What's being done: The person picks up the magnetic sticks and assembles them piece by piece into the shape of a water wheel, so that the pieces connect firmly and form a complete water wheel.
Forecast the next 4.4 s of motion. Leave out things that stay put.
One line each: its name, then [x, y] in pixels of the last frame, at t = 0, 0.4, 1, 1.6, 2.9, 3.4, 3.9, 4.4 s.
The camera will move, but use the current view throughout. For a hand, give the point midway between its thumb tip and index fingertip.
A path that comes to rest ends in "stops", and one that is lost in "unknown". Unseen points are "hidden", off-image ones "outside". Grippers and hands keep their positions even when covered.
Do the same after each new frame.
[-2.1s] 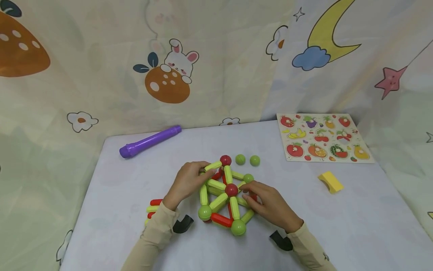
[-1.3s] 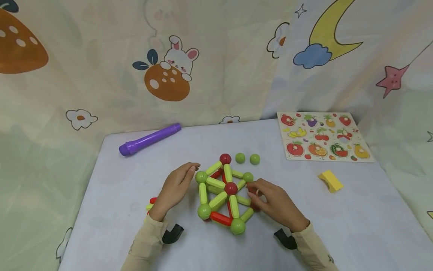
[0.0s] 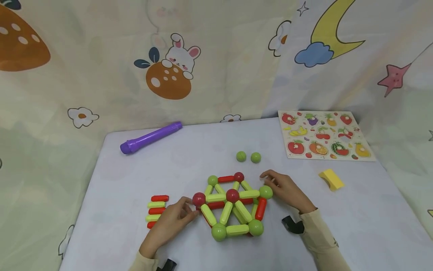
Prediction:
yellow-green magnetic stick: [208, 215] [209, 215] [208, 212] [205, 211] [205, 230] [204, 238] hidden hidden
left hand: [200, 214] [209, 204] [208, 197] [206, 191] stops
right hand: [263, 182] [259, 194] [258, 188] [252, 183] [256, 183] [257, 185] [257, 183] [256, 182]

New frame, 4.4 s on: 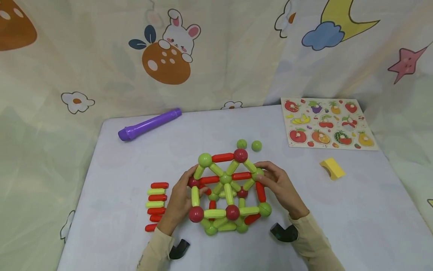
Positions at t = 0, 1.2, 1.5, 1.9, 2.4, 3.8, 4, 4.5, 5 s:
left hand: [204, 179] [219, 187] [218, 187] [214, 184] [215, 184] [205, 183] [205, 184] [204, 182] [189, 174]

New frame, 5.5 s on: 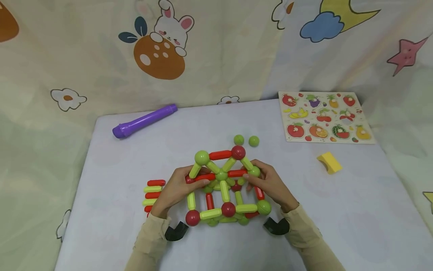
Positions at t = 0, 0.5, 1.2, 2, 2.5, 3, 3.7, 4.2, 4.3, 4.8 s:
red magnetic stick: [156, 183] [156, 183] [156, 183] [156, 183] [156, 183] [156, 183] [156, 183] [160, 182] [160, 181] [162, 169]
left hand: [211, 179] [215, 175] [219, 178] [220, 180] [219, 180] [218, 180] [158, 178] [164, 184] [165, 183] [167, 171]
right hand: [245, 174] [246, 175] [245, 175] [247, 179] [247, 177] [247, 177] [254, 173] [251, 176] stops

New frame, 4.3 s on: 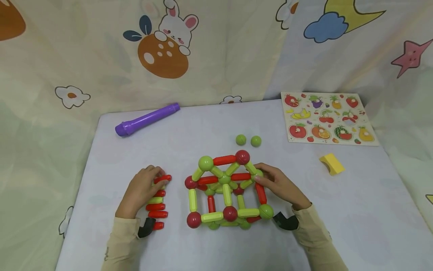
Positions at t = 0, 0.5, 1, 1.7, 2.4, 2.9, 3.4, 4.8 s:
magnetic stick-and-ball wheel structure: [227, 191] [227, 191] [227, 191] [227, 192] [228, 194] [228, 194] [228, 195] [208, 177]
red magnetic stick: [162, 179] [165, 167] [201, 187] [208, 182] [209, 186] [208, 186] [208, 187] [202, 183]
left hand: [167, 182] [169, 170] [195, 183] [189, 169] [214, 159] [207, 165] [207, 167] unknown
right hand: [253, 176] [252, 177] [252, 177] [252, 176] [245, 169] [263, 182] unknown

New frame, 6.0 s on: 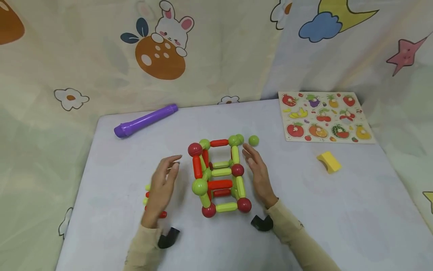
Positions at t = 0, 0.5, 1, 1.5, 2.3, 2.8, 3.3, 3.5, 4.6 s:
red magnetic stick: [220, 184] [220, 184] [220, 184] [220, 184] [198, 164] stops
yellow-green magnetic stick: [148, 188] [159, 188] [163, 175] [212, 226] [196, 179] [169, 180] [206, 190] stops
left hand: [181, 163] [162, 188] [166, 179] [212, 228] [195, 179] [171, 178] [209, 191] [208, 191] [184, 176]
right hand: [249, 152] [255, 155] [253, 159] [239, 158] [248, 189] [245, 190] [245, 187] [245, 187] [258, 144]

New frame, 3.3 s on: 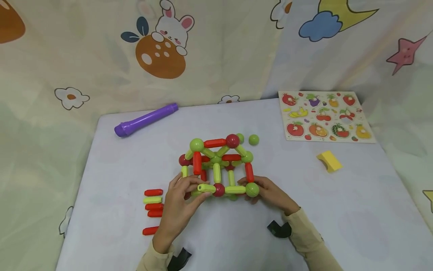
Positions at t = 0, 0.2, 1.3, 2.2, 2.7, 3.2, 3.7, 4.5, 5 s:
green magnetic ball: [254, 140] [254, 140] [262, 137] [198, 185] stops
red magnetic stick: [154, 193] [154, 193] [154, 193] [154, 193] [154, 193] [153, 192] [152, 192] [191, 203] [232, 181]
left hand: [209, 190] [209, 190] [184, 175] [166, 177] [158, 187] [161, 189] [158, 193] [194, 208] [164, 188]
right hand: [245, 186] [245, 186] [259, 143] [200, 190] [199, 190] [198, 188] [216, 183] [217, 201] [235, 186]

